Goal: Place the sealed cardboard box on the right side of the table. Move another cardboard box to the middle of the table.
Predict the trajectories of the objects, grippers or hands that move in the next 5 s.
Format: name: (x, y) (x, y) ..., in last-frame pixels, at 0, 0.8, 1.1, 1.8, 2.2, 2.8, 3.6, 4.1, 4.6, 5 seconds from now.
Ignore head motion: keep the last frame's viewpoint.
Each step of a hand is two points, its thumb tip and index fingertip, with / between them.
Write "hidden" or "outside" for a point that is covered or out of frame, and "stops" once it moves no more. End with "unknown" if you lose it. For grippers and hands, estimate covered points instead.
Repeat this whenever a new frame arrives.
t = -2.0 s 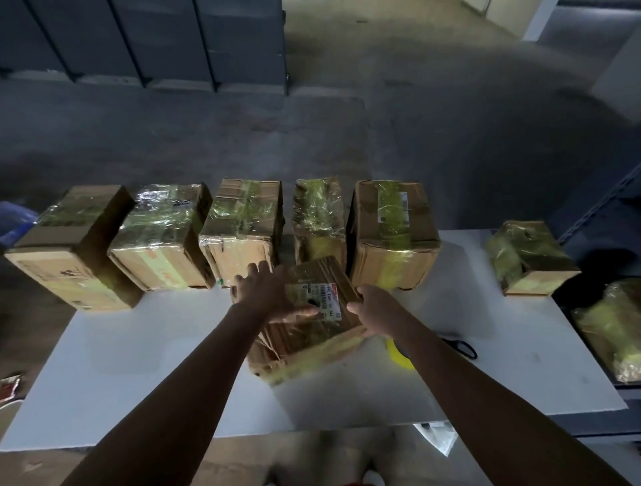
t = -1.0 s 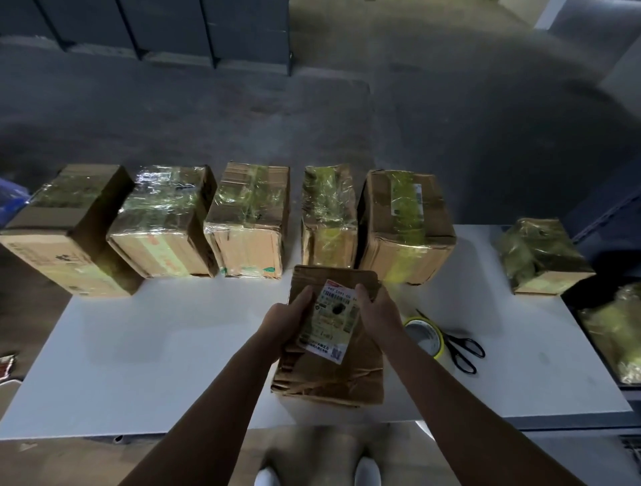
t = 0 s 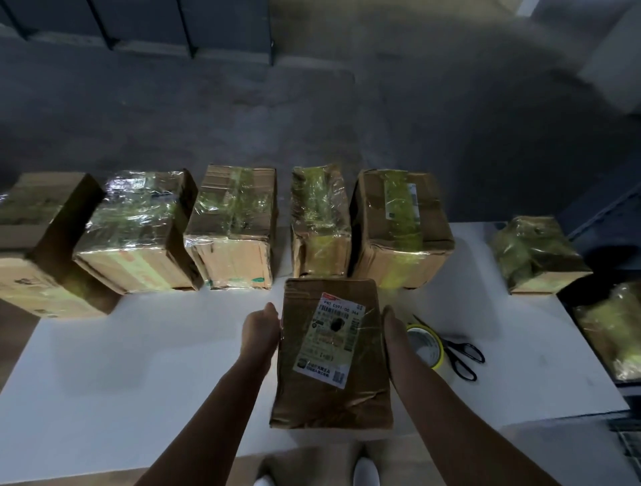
cardboard box with white shipping label: (332, 353) (336, 347) (339, 353) (354, 296) (408, 208) (517, 180) (479, 243) (487, 245) stops
cardboard box with yellow tape stripe: (402, 226) (402, 226) (402, 226) (402, 226) (402, 226) (402, 226) (402, 226) (402, 226) (404, 226) (413, 213)
left hand: (275, 308)/(285, 325) (309, 304)/(304, 312) (331, 323)/(316, 340) (392, 243)/(373, 249) (459, 148)/(429, 163) (534, 182)/(529, 173) (512, 253)/(513, 236) (476, 211)/(473, 202) (393, 211)/(382, 217) (408, 200)/(387, 199)
right hand: (386, 307)/(370, 321) (362, 300)/(376, 296) (331, 322)/(380, 303) (404, 227)/(396, 236) (506, 150)/(475, 171) (595, 171)/(589, 169) (530, 241)/(529, 226) (491, 218)/(484, 211) (436, 227)/(434, 239) (460, 229)/(460, 225)

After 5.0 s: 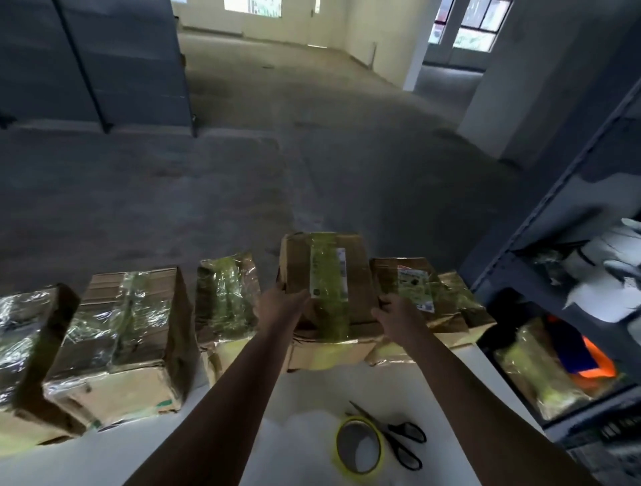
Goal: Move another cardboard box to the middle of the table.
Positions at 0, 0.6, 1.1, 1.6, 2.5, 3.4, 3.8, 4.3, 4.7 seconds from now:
cardboard box with yellow tape stripe: (327, 299) (382, 324) (321, 481) outside outside outside outside outside outside
left hand: (316, 292)/(298, 289) (360, 336)/(319, 288) (293, 473)/(226, 453) outside (237, 472)/(183, 467) (176, 462)/(174, 482) outside outside/(180, 485) (253, 485)/(201, 452)
right hand: (372, 311)/(372, 304) (410, 308)/(421, 293) (349, 410)/(372, 384) (270, 464)/(300, 446) (300, 438)/(315, 433) (260, 453)/(286, 437) (276, 435)/(297, 416) (273, 464)/(298, 422) (281, 447)/(292, 416)

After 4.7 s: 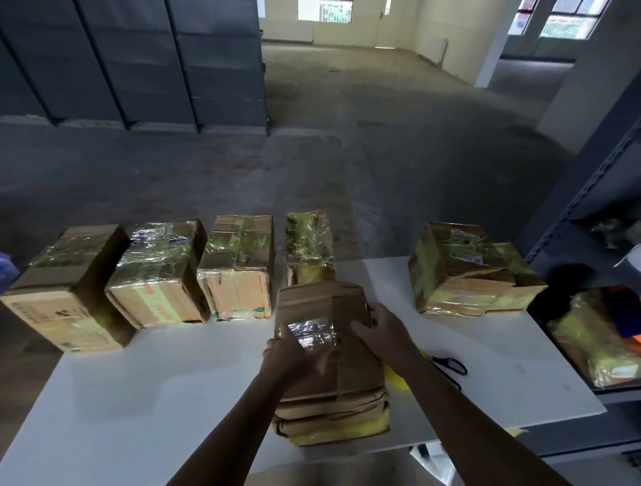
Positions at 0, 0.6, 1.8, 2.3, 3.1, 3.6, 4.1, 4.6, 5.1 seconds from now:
cardboard box with yellow tape stripe: (330, 361) (331, 367) (320, 368) (332, 356) (317, 359) (323, 366) stops
roll of yellow tape: (397, 375) (397, 375) (397, 375) (397, 375) (397, 375) (397, 375) (397, 375) (397, 375) (408, 363)
left hand: (331, 340)/(293, 324) (308, 338)/(303, 330) (282, 344)/(287, 358) (285, 341)/(289, 342) (295, 334)/(295, 354) (284, 354)/(294, 368) (306, 340)/(267, 323) (323, 341)/(265, 317) (365, 343)/(367, 333)
right hand: (350, 322)/(358, 309) (338, 319)/(338, 310) (355, 324)/(360, 332) (355, 303)/(369, 323) (354, 345)/(362, 335) (322, 337)/(366, 321) (330, 339)/(361, 326) (343, 341)/(356, 337) (402, 355)/(402, 366)

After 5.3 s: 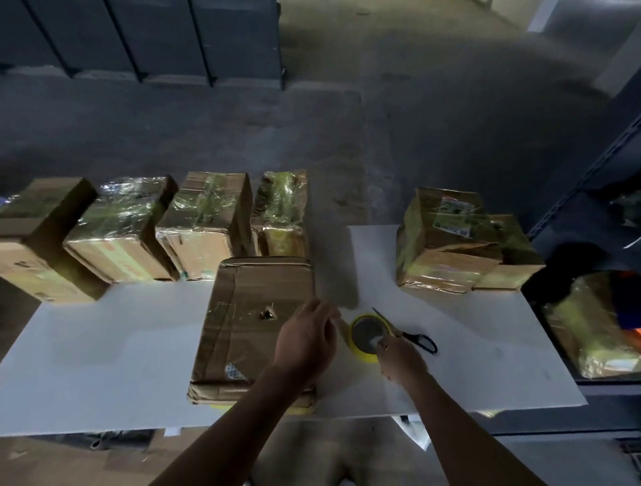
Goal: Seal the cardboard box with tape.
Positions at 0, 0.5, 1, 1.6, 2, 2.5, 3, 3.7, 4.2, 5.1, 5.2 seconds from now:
roll of yellow tape: (369, 337) (372, 316) (243, 290) (200, 265) (214, 265) (186, 279) (171, 290) (87, 319) (60, 321) outside outside
left hand: (328, 318)/(337, 316) (306, 305)/(315, 297) (279, 271)/(307, 258) (269, 271)/(286, 257) (289, 283)/(285, 265) (262, 262)/(261, 267) (254, 278)/(256, 291) (233, 287)/(232, 295) (199, 293)/(200, 302) (222, 309)/(230, 325) (219, 304)/(230, 327)
right hand: (382, 343)/(379, 346) (373, 323)/(373, 318) (330, 282)/(321, 276) (327, 272)/(314, 268) (324, 277)/(315, 278) (300, 276)/(303, 288) (291, 267)/(289, 288) (267, 273)/(272, 290) (228, 282)/(258, 293) (224, 277)/(238, 296) (227, 274)/(240, 295)

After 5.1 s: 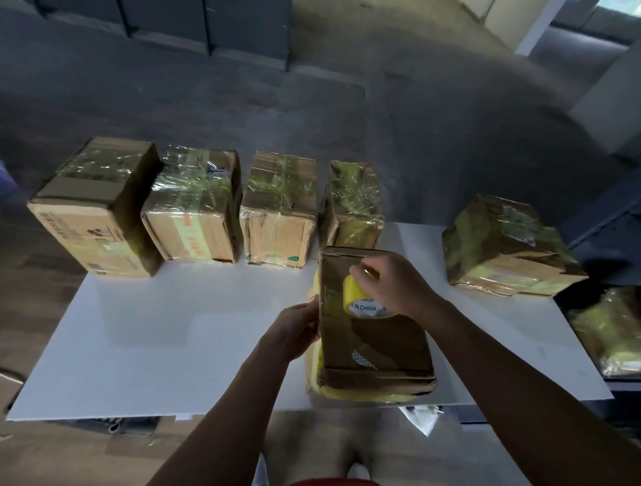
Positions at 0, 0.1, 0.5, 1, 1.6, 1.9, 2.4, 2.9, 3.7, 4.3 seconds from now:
roll of yellow tape: (369, 296) (370, 294) (370, 295) (370, 295) (415, 299) (417, 301) (429, 304) (461, 313) (435, 326) (419, 286)
left hand: (323, 297)/(330, 313) (334, 291)/(335, 315) (320, 294)/(325, 306) (327, 285)/(318, 298) (381, 318)/(369, 285) (392, 331)/(367, 287) (401, 328)/(378, 288) (416, 333)/(377, 294) (420, 334)/(405, 297) (381, 302)/(384, 287)
right hand: (350, 266)/(370, 286) (353, 264)/(372, 285) (357, 260)/(373, 281) (366, 273)/(371, 286) (400, 268)/(416, 287) (410, 273)/(422, 293) (426, 275)/(434, 299) (438, 287)/(465, 305) (419, 299)/(423, 312) (415, 252)/(430, 277)

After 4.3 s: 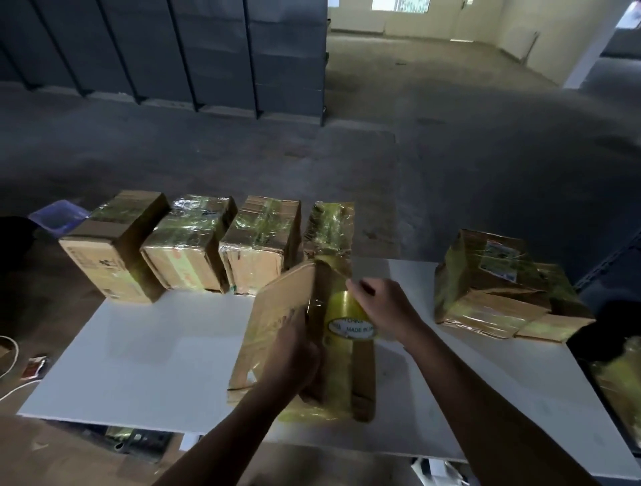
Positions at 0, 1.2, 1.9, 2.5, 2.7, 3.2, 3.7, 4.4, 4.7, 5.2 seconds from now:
cardboard box with yellow tape stripe: (306, 341) (313, 353) (319, 352) (323, 351) (322, 353) (321, 352) (319, 351) (305, 351) stops
roll of yellow tape: (351, 316) (343, 326) (355, 329) (409, 348) (405, 356) (397, 357) (396, 356) (382, 362) (380, 365) (381, 360)
left hand: (311, 329)/(319, 315) (322, 357)/(315, 316) (350, 356)/(338, 317) (359, 363)/(345, 322) (358, 360)/(348, 324) (372, 361)/(358, 323) (367, 362)/(349, 322) (351, 361)/(343, 325) (354, 361)/(349, 329) (351, 357)/(345, 311)
right hand: (348, 282)/(362, 307) (332, 295)/(339, 316) (354, 298)/(356, 319) (397, 321)/(421, 337) (394, 324)/(413, 347) (385, 326)/(399, 348) (382, 325)/(397, 346) (372, 329)/(384, 352) stops

